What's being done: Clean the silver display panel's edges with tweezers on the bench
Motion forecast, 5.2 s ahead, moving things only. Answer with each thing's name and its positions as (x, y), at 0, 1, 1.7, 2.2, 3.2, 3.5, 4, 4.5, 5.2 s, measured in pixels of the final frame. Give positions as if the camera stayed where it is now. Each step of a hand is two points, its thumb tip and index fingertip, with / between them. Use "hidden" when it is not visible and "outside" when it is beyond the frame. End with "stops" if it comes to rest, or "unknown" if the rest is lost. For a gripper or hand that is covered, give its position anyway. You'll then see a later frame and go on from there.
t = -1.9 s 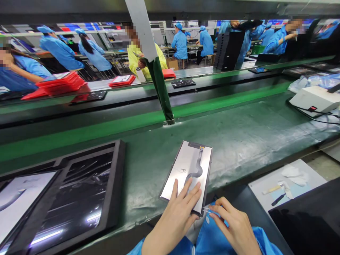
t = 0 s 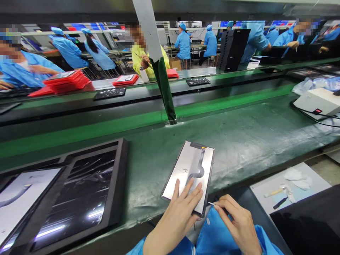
metal tweezers: (214, 205) (210, 205) (220, 191) (232, 179) (247, 163) (249, 172) (304, 182) (226, 180) (212, 179)
left hand: (192, 211)/(207, 191) (177, 212)/(198, 204) (179, 214)/(199, 203) (178, 214)/(199, 204) (178, 213)/(200, 203) (178, 212)/(200, 202) (185, 214)/(198, 198) (189, 208)/(200, 201) (188, 174)/(189, 173)
right hand: (219, 205)/(215, 211) (213, 205)/(209, 211) (222, 193)/(220, 197) (231, 179)/(229, 184) (249, 165)/(247, 169) (250, 172)/(247, 177) (302, 180)/(296, 184) (228, 178)/(226, 187) (212, 178)/(212, 187)

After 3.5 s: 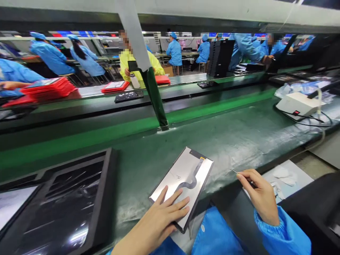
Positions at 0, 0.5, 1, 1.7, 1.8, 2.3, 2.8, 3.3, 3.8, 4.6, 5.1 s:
metal tweezers: (239, 174) (287, 179) (218, 184) (204, 184) (204, 187) (228, 179) (237, 179) (256, 180) (226, 197) (205, 212) (204, 211)
left hand: (171, 222)/(193, 209) (179, 224)/(192, 205) (182, 217)/(193, 208) (180, 181)/(182, 179) (186, 185)/(187, 180) (192, 191)/(194, 187) (197, 194)/(203, 186) (217, 186)/(226, 182) (199, 177)/(200, 181) (184, 232)/(191, 222) (186, 227)/(193, 216)
right hand: (240, 174)/(237, 179) (285, 177)/(282, 182) (219, 182)/(218, 191) (204, 183)/(204, 193) (204, 185)/(204, 194) (227, 179)/(226, 183) (238, 179)/(235, 179) (252, 179)/(249, 179) (226, 202)/(224, 199) (196, 208)/(196, 220) (196, 207)/(196, 220)

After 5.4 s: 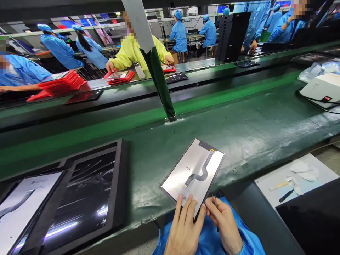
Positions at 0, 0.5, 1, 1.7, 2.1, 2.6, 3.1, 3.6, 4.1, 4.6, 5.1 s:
left hand: (197, 215)/(204, 206) (197, 215)/(204, 205) (197, 214)/(203, 207) (197, 214)/(203, 206) (198, 215)/(203, 205) (195, 213)/(203, 203) (200, 214)/(201, 203) (202, 215)/(201, 203) stops
right hand: (207, 199)/(206, 210) (207, 198)/(206, 209) (207, 197)/(206, 210) (207, 197)/(206, 209) (207, 198)/(205, 209) (211, 199)/(206, 207) (214, 208)/(208, 208) (214, 207)/(210, 211) (214, 203)/(212, 208) (216, 205)/(211, 209) (213, 203)/(212, 210)

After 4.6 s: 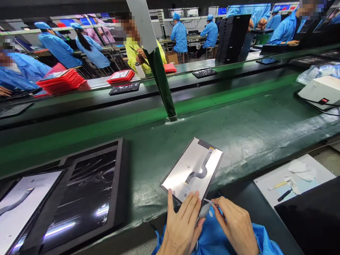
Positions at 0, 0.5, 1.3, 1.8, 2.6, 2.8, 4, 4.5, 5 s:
metal tweezers: (211, 203) (212, 202) (211, 203) (213, 202) (220, 195) (223, 191) (243, 173) (242, 173) (252, 181)
left hand: (203, 213)/(205, 199) (203, 215)/(204, 201) (205, 216)/(204, 201) (201, 212)/(205, 202) (200, 210)/(205, 199) (203, 210)/(205, 200) (203, 207)/(204, 201) (233, 173)/(230, 166) (229, 161)/(231, 162)
right hand: (216, 204)/(211, 207) (214, 202)/(212, 209) (208, 201)/(214, 210) (211, 200)/(216, 210) (220, 191)/(226, 204) (223, 188)/(229, 200) (242, 172)/(241, 175) (243, 174)/(240, 175) (244, 180)/(243, 179)

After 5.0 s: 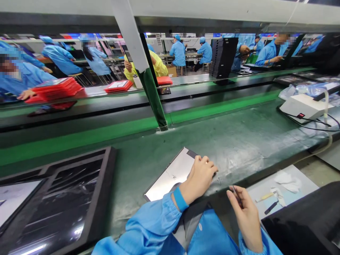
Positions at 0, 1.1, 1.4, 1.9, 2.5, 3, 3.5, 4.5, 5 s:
metal tweezers: (235, 193) (199, 215) (199, 215) (200, 215) (198, 216) stops
left hand: (214, 172)/(216, 173) (182, 222)/(189, 211) (182, 222)/(189, 210) (182, 222)/(188, 210) (181, 223)/(188, 210) (180, 223)/(187, 212) (182, 223)/(188, 208) stops
right hand: (227, 192)/(227, 191) (190, 215)/(184, 219) (190, 214)/(184, 218) (190, 214)/(185, 220) (190, 216)/(183, 221) (189, 216)/(183, 219) stops

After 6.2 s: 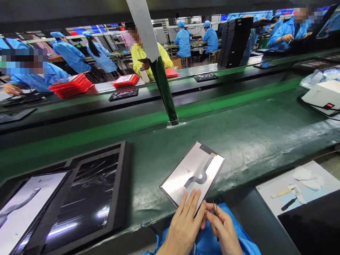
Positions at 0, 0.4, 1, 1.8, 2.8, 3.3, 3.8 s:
metal tweezers: (215, 210) (215, 210) (214, 205) (212, 203) (212, 205) (214, 209) (216, 210)
left hand: (200, 215)/(204, 202) (200, 216)/(204, 202) (198, 212)/(201, 199) (195, 210)/(200, 197) (192, 213)/(201, 207) (193, 220)/(202, 209) (193, 221)/(201, 210)
right hand: (206, 211)/(199, 210) (206, 211)/(198, 209) (218, 208)/(214, 210) (215, 205)/(209, 207) (211, 203)/(213, 212) (216, 212)/(214, 214) (216, 212)/(215, 216)

